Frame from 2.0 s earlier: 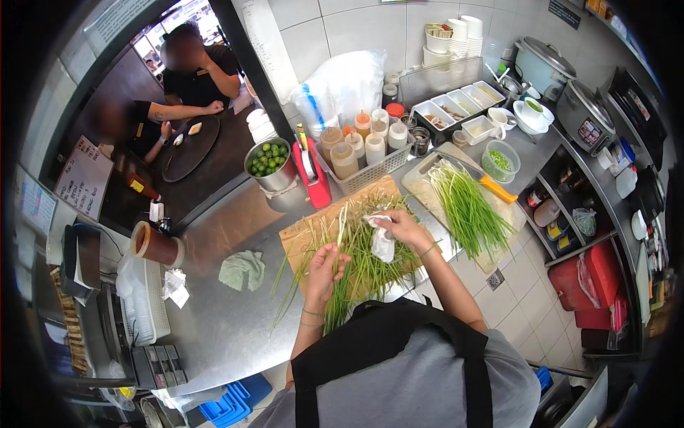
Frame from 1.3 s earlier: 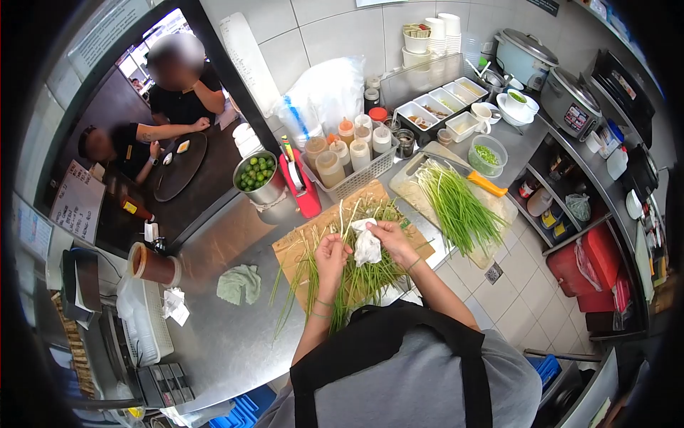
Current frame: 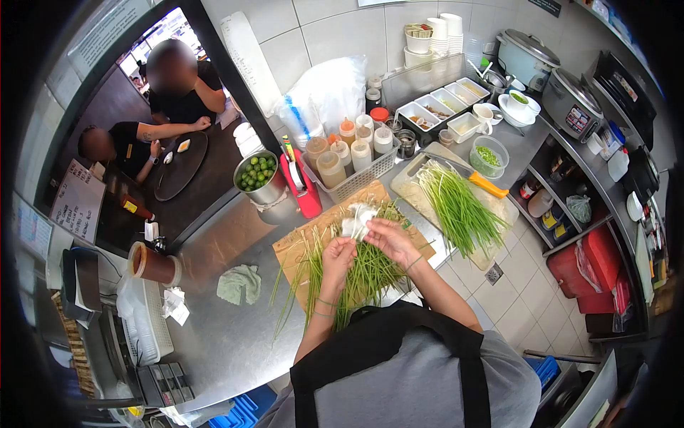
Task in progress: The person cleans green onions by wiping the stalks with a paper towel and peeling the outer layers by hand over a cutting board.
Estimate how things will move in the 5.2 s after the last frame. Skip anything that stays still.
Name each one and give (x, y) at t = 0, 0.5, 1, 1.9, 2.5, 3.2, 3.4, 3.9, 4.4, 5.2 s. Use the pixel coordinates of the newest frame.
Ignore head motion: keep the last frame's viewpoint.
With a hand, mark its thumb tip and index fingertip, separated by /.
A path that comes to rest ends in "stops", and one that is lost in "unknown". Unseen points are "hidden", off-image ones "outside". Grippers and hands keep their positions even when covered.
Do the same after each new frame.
white paper towel: (358, 223) (357, 224) (356, 221) (348, 229) (377, 200) (376, 207) (345, 233) (353, 222) (369, 197) (364, 227)
pair of green onion stalks: (344, 256) (344, 256) (344, 255) (343, 263) (345, 257) (349, 255) (355, 255) (357, 258) (351, 255) (345, 241)
left hand: (353, 241)/(353, 241) (353, 242)/(353, 241) (354, 240)/(354, 242) (351, 240)/(353, 242) (343, 246)/(349, 247) (350, 239)/(359, 240) (356, 233)/(368, 237) (359, 238)/(363, 243) (350, 245)/(360, 246) (349, 230)/(358, 231)
right hand: (370, 223)/(370, 222) (369, 224)/(369, 223) (367, 223)/(370, 224) (358, 230)/(360, 233) (384, 197)/(385, 202) (383, 207)/(380, 208) (371, 230)/(366, 231) (371, 220)/(367, 218) (384, 197)/(380, 194) (371, 214)/(367, 216)

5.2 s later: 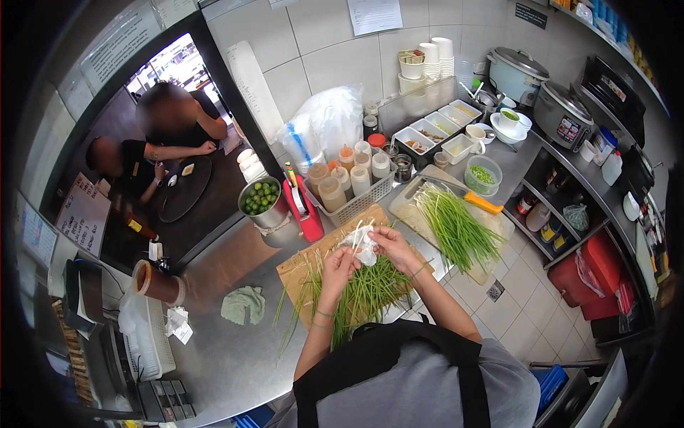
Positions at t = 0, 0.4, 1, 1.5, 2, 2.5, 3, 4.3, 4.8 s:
white paper towel: (364, 247) (362, 251) (366, 251) (365, 247) (354, 246) (351, 250) (353, 248) (356, 249) (364, 230)
left hand: (351, 250)/(359, 251) (353, 251)/(360, 253) (344, 254)/(352, 256) (339, 262)/(344, 250) (350, 255)/(345, 247) (360, 265)/(353, 253) (346, 262)/(353, 258) (339, 259)/(342, 259) (348, 270)/(351, 269)
right hand: (371, 234)/(367, 236) (359, 239)/(360, 243) (367, 243)/(370, 242) (368, 243)/(364, 237) (367, 242)/(363, 239) (360, 242)/(358, 242) (359, 237)/(358, 238) (366, 241)/(366, 241) (372, 228)/(377, 221)

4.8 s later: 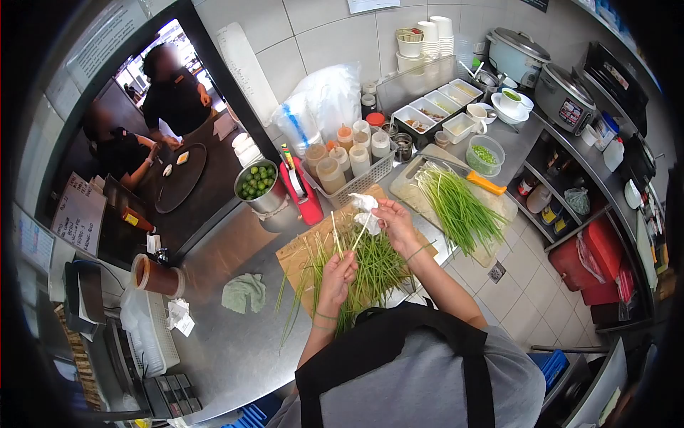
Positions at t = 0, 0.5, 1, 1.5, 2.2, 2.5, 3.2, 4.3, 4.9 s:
white paper towel: (366, 212) (349, 225) (362, 248) (360, 239) (363, 236) (367, 238) (369, 247) (364, 237) (376, 244)
pair of green onion stalks: (346, 256) (341, 245) (349, 239) (348, 241) (347, 241) (326, 227) (312, 221) (322, 206) (309, 212)
left hand: (350, 254)/(352, 253) (344, 239)/(346, 239) (352, 236)/(354, 236) (353, 237)/(354, 239) (345, 237)/(352, 237) (324, 220)/(332, 219) (304, 197)/(309, 197) (326, 202)/(329, 201) (304, 199)/(306, 199)
right hand: (374, 209)/(378, 202) (364, 227)/(363, 224) (362, 232)/(360, 223) (360, 228)/(357, 228) (364, 221)/(362, 221) (362, 219)/(358, 220) (352, 228)/(351, 228) (335, 215)/(340, 212) (359, 218)/(363, 214)

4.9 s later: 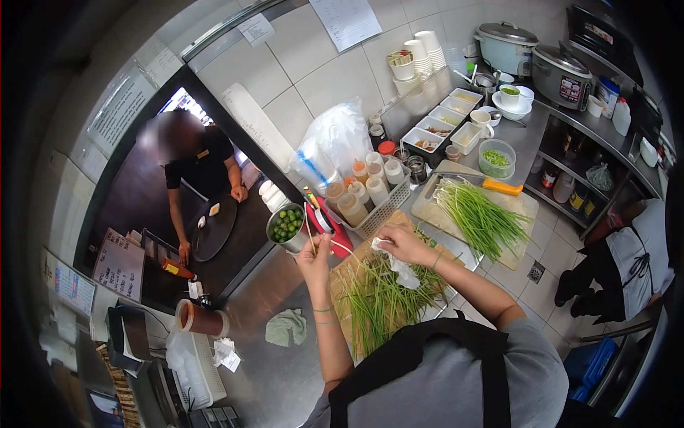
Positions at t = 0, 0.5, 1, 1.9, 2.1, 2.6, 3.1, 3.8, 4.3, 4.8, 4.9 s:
white paper towel: (399, 266) (386, 266) (399, 273) (386, 268) (393, 272) (394, 275) (394, 282) (378, 291) (387, 294) (407, 292) (399, 291)
pair of green onion stalks: (331, 246) (342, 240) (325, 245) (339, 237) (343, 239) (304, 254) (274, 276) (305, 263) (312, 269) (292, 280) (296, 277)
left hand: (325, 236)/(328, 235) (344, 229)/(346, 237) (315, 231)/(318, 237) (331, 228)/(337, 228) (332, 232)/(340, 230) (275, 247)/(287, 244) (245, 274)/(252, 269) (280, 254)/(292, 253) (269, 255)/(278, 253) (250, 271)/(257, 269) (258, 265)/(266, 263)
right hand: (379, 245)/(383, 240) (365, 249)/(369, 245) (384, 255)/(385, 251) (357, 251)/(360, 252) (359, 253)/(365, 255) (372, 267)/(374, 266) (378, 254)/(381, 256) (352, 281)/(352, 280) (348, 284)/(349, 284) (374, 278)/(367, 270) (365, 276)/(358, 268)

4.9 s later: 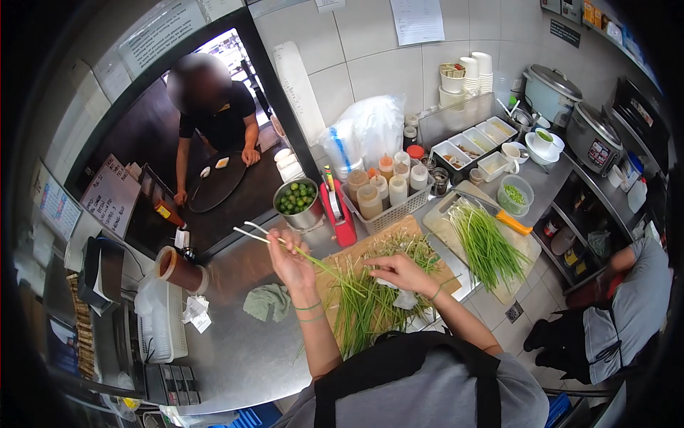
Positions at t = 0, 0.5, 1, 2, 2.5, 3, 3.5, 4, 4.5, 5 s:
white paper towel: (403, 296) (394, 293) (402, 285) (403, 308) (398, 295) (402, 283) (405, 288) (403, 287) stops
pair of green onion stalks: (306, 257) (335, 250) (336, 252) (329, 259) (305, 258) (261, 291) (257, 305) (273, 274) (257, 284) (274, 280)
left hand: (269, 234)/(278, 235) (313, 227)/(324, 231) (313, 228)/(329, 234) (292, 227)/(305, 229) (277, 236)/(292, 239) (227, 269)/(233, 274) (213, 282)/(204, 268) (240, 268)/(245, 251) (222, 270)/(222, 248) (242, 272)/(249, 255)
right hand: (374, 273)/(367, 263) (369, 268)/(370, 268) (391, 246)/(391, 250) (369, 288)/(372, 289) (385, 259)/(379, 265) (383, 257)/(382, 252) (389, 267)/(396, 270) stops

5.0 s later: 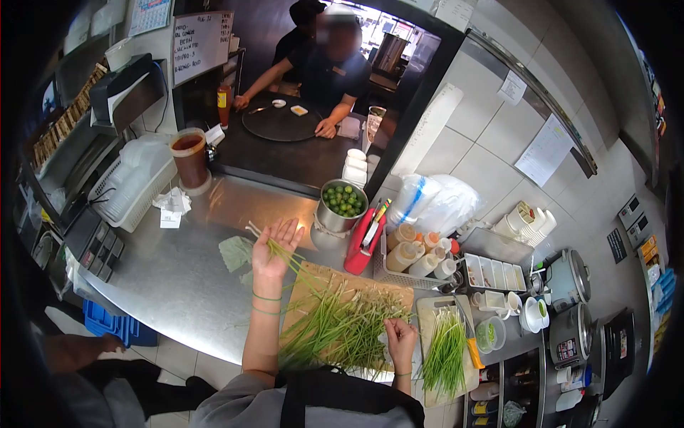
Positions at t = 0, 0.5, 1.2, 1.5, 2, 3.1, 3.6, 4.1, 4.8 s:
white paper towel: (384, 342) (382, 342) (382, 340) (381, 342) (380, 339) (397, 361) (407, 323) (397, 314) (381, 340)
pair of green onion stalks: (286, 257) (284, 255) (257, 271) (288, 255) (291, 256) (460, 345) hidden hidden hidden
left hand: (266, 226)/(282, 216) (269, 225)/(286, 213) (238, 228)/(255, 199) (276, 226)/(281, 217) (283, 225)/(287, 213) (472, 339)/(460, 333) (405, 334)/(414, 311) (376, 334)/(374, 322) (383, 326)/(382, 322)
right hand: (386, 323)/(388, 326) (384, 322)/(387, 327) (384, 321)/(387, 326) (384, 322)/(387, 326) (384, 321)/(387, 326) (372, 321)/(378, 310) (412, 319)/(413, 316) (429, 308)/(431, 307) (406, 338)/(408, 334)

